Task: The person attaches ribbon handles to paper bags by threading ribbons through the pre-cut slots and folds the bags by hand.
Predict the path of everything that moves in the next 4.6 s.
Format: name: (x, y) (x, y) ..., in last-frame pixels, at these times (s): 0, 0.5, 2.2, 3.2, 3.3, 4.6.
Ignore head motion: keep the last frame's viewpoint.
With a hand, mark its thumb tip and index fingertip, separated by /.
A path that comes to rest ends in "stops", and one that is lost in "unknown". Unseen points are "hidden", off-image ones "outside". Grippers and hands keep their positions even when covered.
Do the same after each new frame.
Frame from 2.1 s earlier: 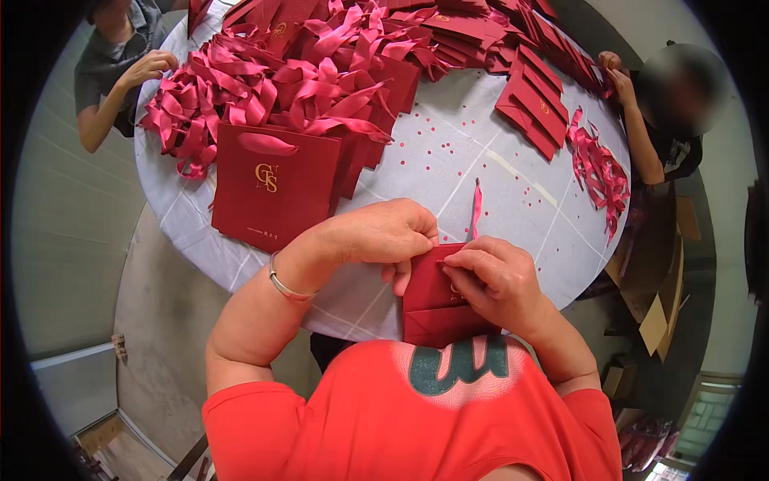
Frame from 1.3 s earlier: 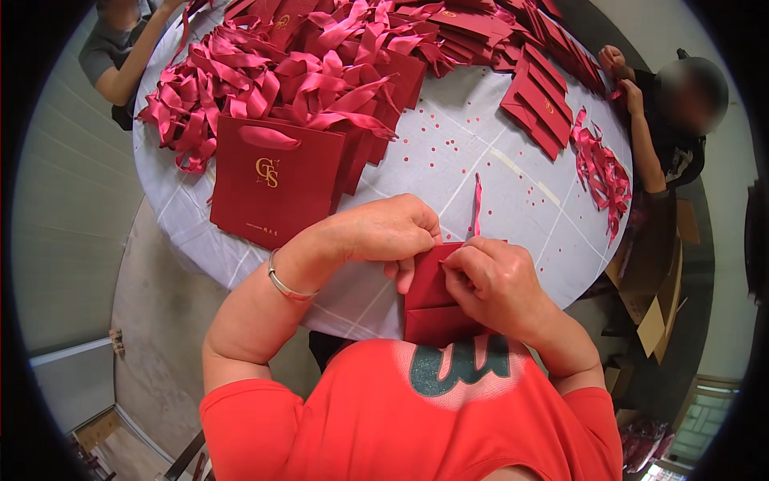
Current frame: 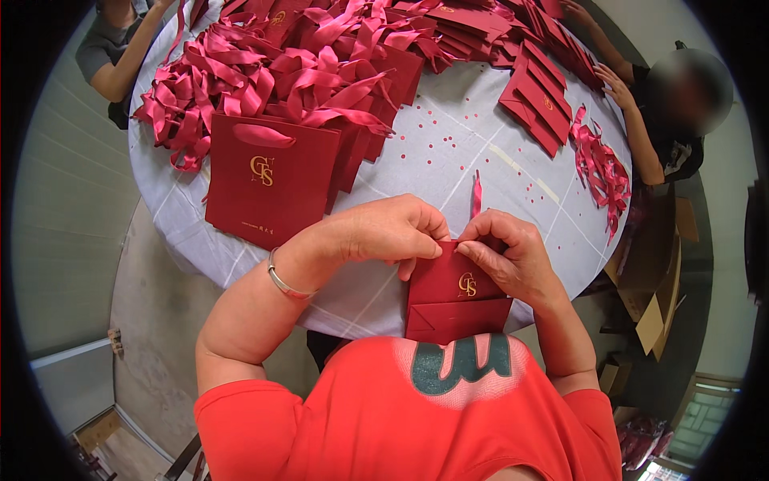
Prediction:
red paper gift bag with gold logo: (457, 292) (456, 291) (458, 294) (460, 298) (459, 298) (430, 282)
pink satin ribbon: (476, 204) (474, 208) (477, 286) (492, 310) (491, 311) (450, 250)
left hand: (437, 253)/(441, 259) (440, 256)/(444, 260) (421, 256)/(434, 262) (431, 278)/(444, 272) (430, 277)/(443, 270) (417, 230)/(431, 214)
right hand: (463, 248)/(468, 239) (466, 255)/(474, 246) (470, 232)/(466, 225) (432, 261)/(412, 236) (431, 257)/(414, 230) (474, 185)/(476, 176)

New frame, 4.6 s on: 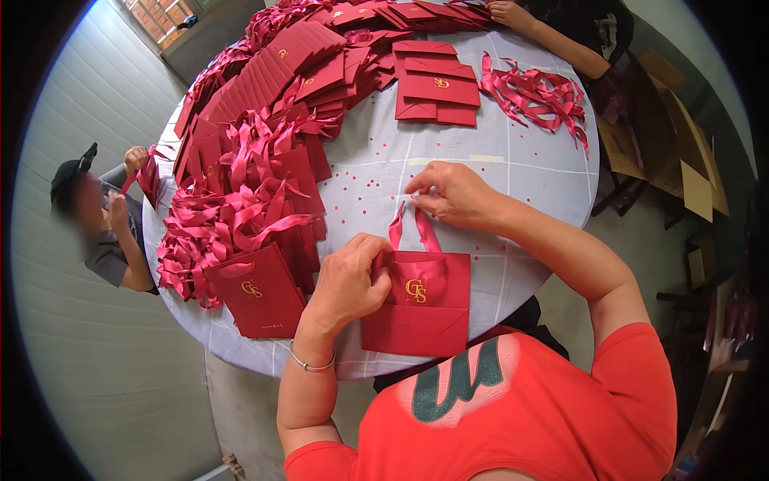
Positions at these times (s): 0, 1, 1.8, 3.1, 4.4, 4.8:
pink satin ribbon: (423, 267) (427, 266) (426, 263) (425, 255) (429, 240) (431, 242)
left hand: (382, 269)/(385, 251) (394, 271)/(394, 249) (401, 273)/(396, 248) (412, 259)/(392, 249) (439, 283)/(397, 245) (437, 284)/(399, 244)
right hand: (416, 202)/(414, 193) (412, 199)/(417, 195) (415, 203)/(413, 200) (425, 196)/(423, 189) (421, 175)/(423, 175) (418, 169)/(419, 170)

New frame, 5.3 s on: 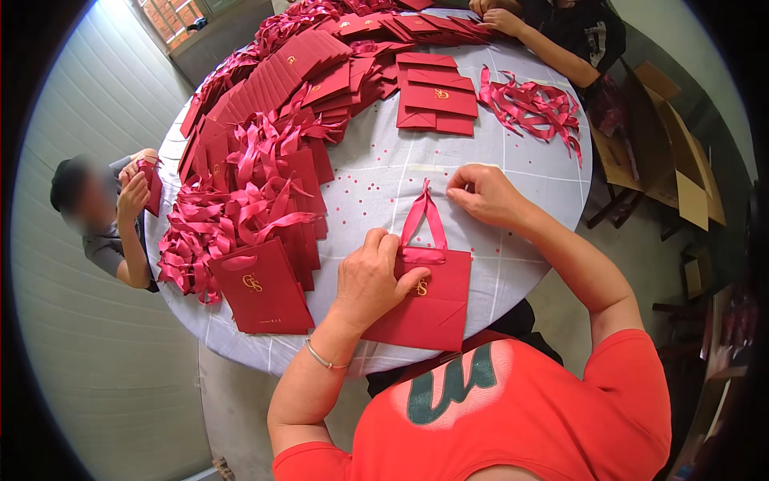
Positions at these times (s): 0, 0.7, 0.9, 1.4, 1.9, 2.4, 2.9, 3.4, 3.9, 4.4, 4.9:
red paper gift bag with gold logo: (418, 298) (416, 299) (415, 298) (416, 298) (420, 297) (424, 297) (421, 291) (456, 214) (417, 230) (425, 269) (426, 293)
pink satin ribbon: (424, 244) (416, 251) (417, 250) (416, 250) (420, 253) (425, 250) (423, 242) (458, 162) (368, 199) (390, 226) (371, 229)
left hand: (426, 274)/(396, 246) (392, 255)/(391, 240) (391, 253)/(390, 241) (391, 255)/(391, 245) (392, 254)/(392, 244) (397, 256)/(395, 251) (398, 248)/(393, 236) (382, 243)/(371, 226) (354, 238)/(377, 224) (386, 252)/(396, 228) (351, 217)/(372, 224)
right hand: (451, 194)/(453, 191) (436, 258)/(438, 249) (440, 264)/(444, 254) (436, 261)/(443, 254) (411, 229)/(412, 222) (447, 227)/(452, 219) (453, 260)/(470, 242) (494, 163)/(504, 158) (367, 275)/(377, 244) (440, 228)/(439, 187) (427, 259)/(418, 227)

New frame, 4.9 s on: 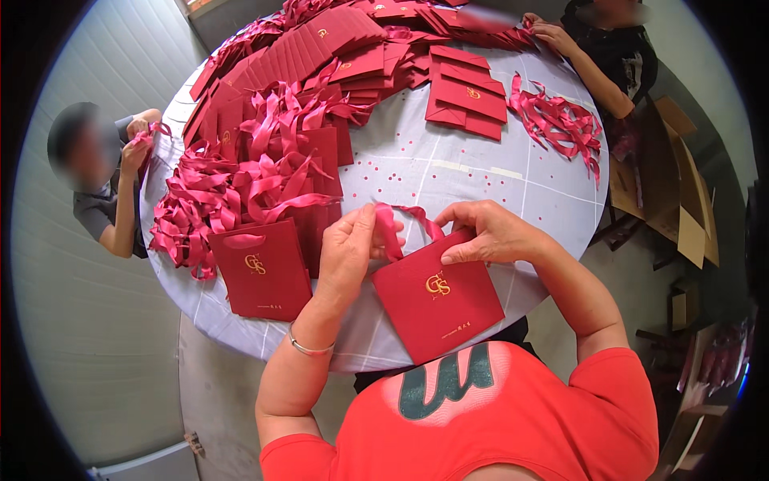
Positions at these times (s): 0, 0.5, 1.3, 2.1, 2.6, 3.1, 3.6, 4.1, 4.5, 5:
red paper gift bag with gold logo: (439, 296) (446, 306) (448, 305) (430, 313) stops
pink satin ribbon: (394, 224) (408, 215) (406, 221) stops
pink satin ribbon: hidden hidden (559, 142) (515, 208) (512, 207) (512, 208) (510, 209) (514, 218) (495, 233) (492, 249)
left hand: (372, 207)/(391, 217) (435, 272)/(433, 259) (429, 273)/(429, 259) (422, 273)/(418, 264) (426, 273)/(433, 270) (426, 273)/(441, 268) (427, 271)/(438, 266) (428, 273)/(441, 266) (439, 267)/(425, 264) (440, 269)/(425, 267)
right hand: (444, 261)/(436, 227) (453, 257)/(453, 235) (548, 150)/(553, 148) (455, 272)/(452, 262) (460, 263)/(454, 261) (457, 274)/(458, 265) (453, 275)/(455, 269) (444, 272)/(450, 265) (443, 247)/(444, 243) (433, 261)/(448, 251)

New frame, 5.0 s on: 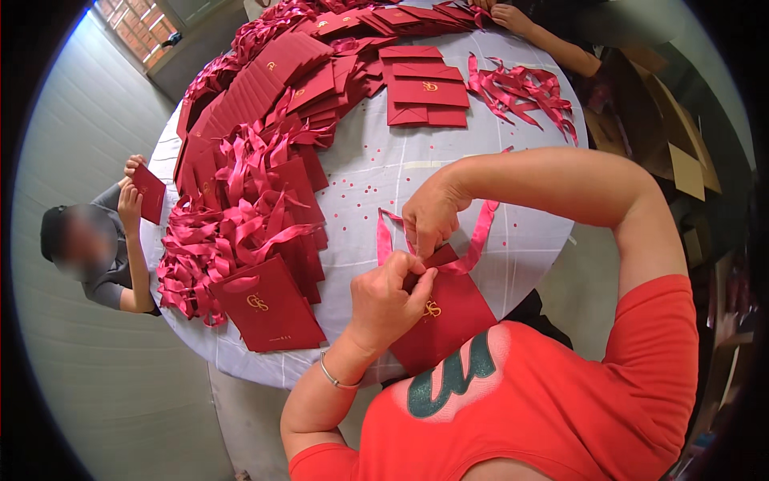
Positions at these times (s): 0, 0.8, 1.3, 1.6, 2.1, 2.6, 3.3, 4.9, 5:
pink satin ribbon: (478, 238) (469, 243) (463, 248) (464, 248) (478, 242) (464, 244) (437, 258) (415, 244) (413, 244)
left hand: (430, 270)/(415, 272) (432, 272)/(418, 265) (435, 274)/(423, 262) (437, 275)/(426, 263) (431, 271)/(423, 262) (428, 268)/(419, 263) (400, 275)/(413, 249) (388, 286)/(401, 287) (388, 286)/(401, 289)
right hand: (424, 263)/(435, 249) (396, 206)/(407, 209) (388, 200)/(398, 199) (403, 199)/(405, 202) (482, 253)/(482, 241) (544, 273)/(475, 233) (436, 254)/(422, 247) (430, 287)/(420, 279) (425, 291)/(414, 284)

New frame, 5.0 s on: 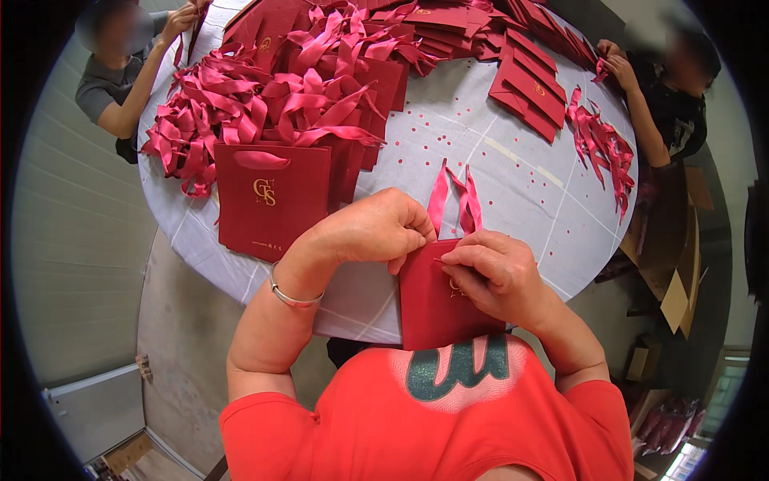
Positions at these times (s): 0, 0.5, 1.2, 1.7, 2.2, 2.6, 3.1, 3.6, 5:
pink satin ribbon: (471, 216) (471, 215) (470, 216) (468, 218) (461, 220) (464, 221) (464, 207) (487, 282) (457, 258)
left hand: (416, 244)/(426, 253) (417, 243)/(427, 252) (422, 256)/(419, 251) (423, 249)/(424, 250) (425, 257)/(416, 261) (425, 253)/(421, 261) (413, 247)/(421, 256) (424, 273)/(419, 261) (425, 238)/(403, 232)
right hand: (454, 268)/(452, 257) (450, 259)/(453, 254) (450, 267)/(453, 262) (448, 267)/(454, 262) (450, 269)/(454, 264) (447, 273)/(446, 267) (434, 259)/(443, 251) (436, 259)/(427, 250) (480, 205)/(488, 217)

